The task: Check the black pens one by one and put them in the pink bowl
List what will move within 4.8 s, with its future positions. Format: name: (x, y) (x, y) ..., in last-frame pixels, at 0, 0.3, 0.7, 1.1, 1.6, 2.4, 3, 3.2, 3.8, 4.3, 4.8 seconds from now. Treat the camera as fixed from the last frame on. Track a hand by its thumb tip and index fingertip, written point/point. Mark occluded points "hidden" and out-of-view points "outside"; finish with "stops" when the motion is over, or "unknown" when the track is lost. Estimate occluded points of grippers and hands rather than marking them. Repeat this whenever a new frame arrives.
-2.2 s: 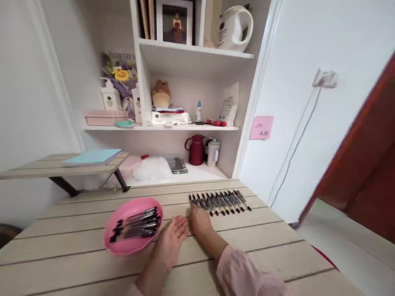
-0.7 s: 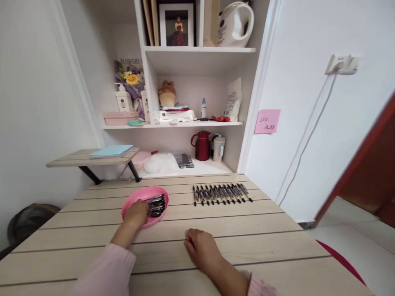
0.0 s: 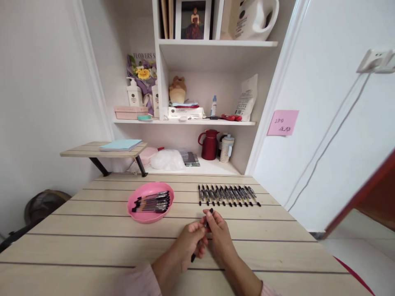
black gel pen: (201, 236) (209, 235) (210, 238) (208, 243) (206, 238) (209, 234) (210, 235) (210, 235) (210, 235) (210, 236) (227, 239)
clear pen cap with black clip: (209, 215) (215, 213) (217, 213) (222, 212) (245, 220) (277, 216) (276, 216) (276, 215) (272, 215) (274, 217) (286, 220)
left hand: (207, 225)/(208, 232) (216, 225)/(214, 234) (218, 230)/(219, 234) (214, 233)/(217, 234) (211, 228)/(214, 229) (215, 227)/(217, 230) (215, 228)/(217, 231) (215, 229)/(217, 231) (215, 228)/(217, 230) (216, 230)/(219, 232) (234, 226)/(233, 232)
right hand: (209, 212)/(203, 214) (214, 210)/(209, 218) (216, 209)/(210, 217) (226, 204)/(220, 207) (244, 222)/(249, 223) (282, 221)/(279, 220) (279, 222)/(279, 222) (277, 222)/(277, 222) (272, 220)/(273, 218) (274, 222)/(276, 222) (231, 210)/(232, 219)

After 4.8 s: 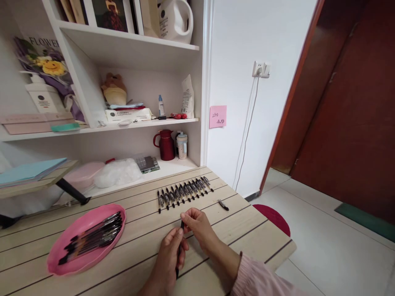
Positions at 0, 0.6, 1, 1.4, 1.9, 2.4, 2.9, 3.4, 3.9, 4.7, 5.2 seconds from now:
silver pen tip cone: (176, 222) (181, 219) hidden hidden hidden (214, 198) hidden hidden hidden hidden (234, 210)
left hand: (185, 229)/(187, 235) (182, 232)/(185, 239) (182, 232)/(184, 239) (181, 230)/(183, 238) (182, 233)/(184, 241) (183, 235)/(187, 242) stops
right hand: (181, 214)/(185, 222) (183, 214)/(177, 219) (182, 218)/(178, 222) (181, 219)/(179, 225) (184, 214)/(180, 220) (211, 198)/(214, 201) (223, 200)/(223, 200) (226, 203)/(226, 202) (235, 208)/(229, 201) (228, 206)/(231, 207) (238, 210)/(235, 208)

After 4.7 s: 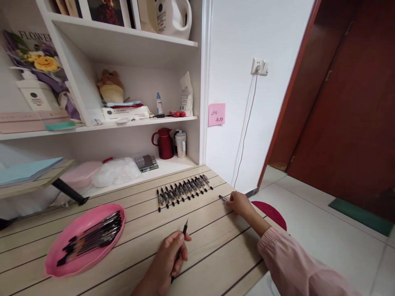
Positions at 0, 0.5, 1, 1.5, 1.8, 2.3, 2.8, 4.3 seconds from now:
black gel pen: (180, 249) (180, 250) (180, 250) (180, 250) (181, 250) (181, 250) (180, 250) (229, 205)
left hand: (186, 234)/(190, 240) (185, 234)/(189, 241) (185, 235)/(189, 241) (185, 236)/(189, 241) (185, 235)/(188, 241) (185, 235)/(189, 240) (185, 234)/(188, 239) (181, 235)/(184, 231)
right hand: (227, 203)/(231, 204) (237, 208)/(234, 206) (236, 208)/(232, 208) (237, 202)/(235, 206) (229, 206)/(232, 207) (232, 205)/(234, 208) (233, 203)/(235, 204) (236, 214)/(237, 216)

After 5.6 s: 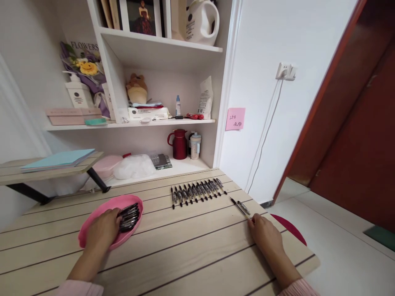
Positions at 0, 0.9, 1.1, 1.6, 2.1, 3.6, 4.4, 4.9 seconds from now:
black gel pen: hidden (181, 249) (184, 249) (182, 254) (183, 256) (182, 255) (187, 251) (198, 252)
clear pen cap with black clip: hidden (186, 224) (191, 222) (221, 211) (236, 222) (233, 209) (238, 208) (238, 208)
silver pen tip cone: hidden hidden hidden (191, 226) (193, 227) (194, 227) (196, 223) (203, 223)
right hand: (250, 221)/(253, 225) (186, 219)/(186, 229) (192, 213)/(189, 222) (221, 214)/(221, 215) (242, 226)/(242, 228) (239, 215)/(238, 218) (210, 215)/(209, 229) (202, 220)/(204, 227)

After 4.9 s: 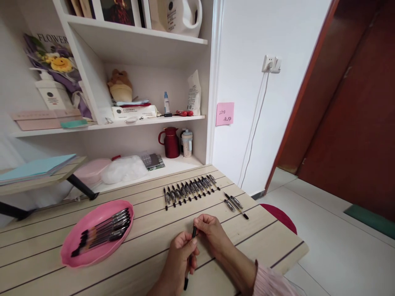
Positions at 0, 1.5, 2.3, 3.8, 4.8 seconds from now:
silver pen tip cone: (196, 224) (198, 213) hidden hidden hidden
right hand: (194, 221)/(197, 228) (202, 212)/(201, 213) (242, 217)/(240, 218) (237, 211)/(241, 213) (238, 209)/(241, 211)

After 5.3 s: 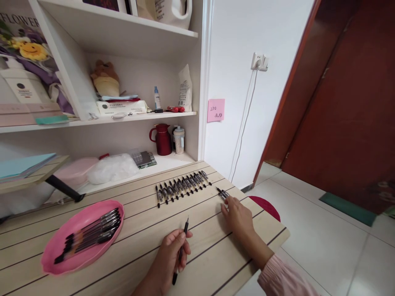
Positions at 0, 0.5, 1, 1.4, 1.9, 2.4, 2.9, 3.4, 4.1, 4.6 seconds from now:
black gel pen: (181, 251) (181, 243) (189, 228) (222, 201) stops
left hand: (187, 233)/(190, 235) (182, 230)/(182, 227) (177, 228)/(180, 217) (181, 231)/(186, 225) (183, 231)/(187, 227) (183, 231)/(187, 227) (182, 232)/(187, 227) (172, 228)/(171, 219) (89, 233)/(91, 239) (100, 225)/(101, 227)
right hand: (223, 207)/(224, 207) (188, 241)/(189, 239) (198, 236)/(196, 239) (228, 207)/(228, 211) (227, 206)/(229, 210) (235, 202)/(238, 206) (234, 202)/(236, 206) (223, 237)/(224, 244) (228, 233)/(230, 241) (226, 234)/(228, 241)

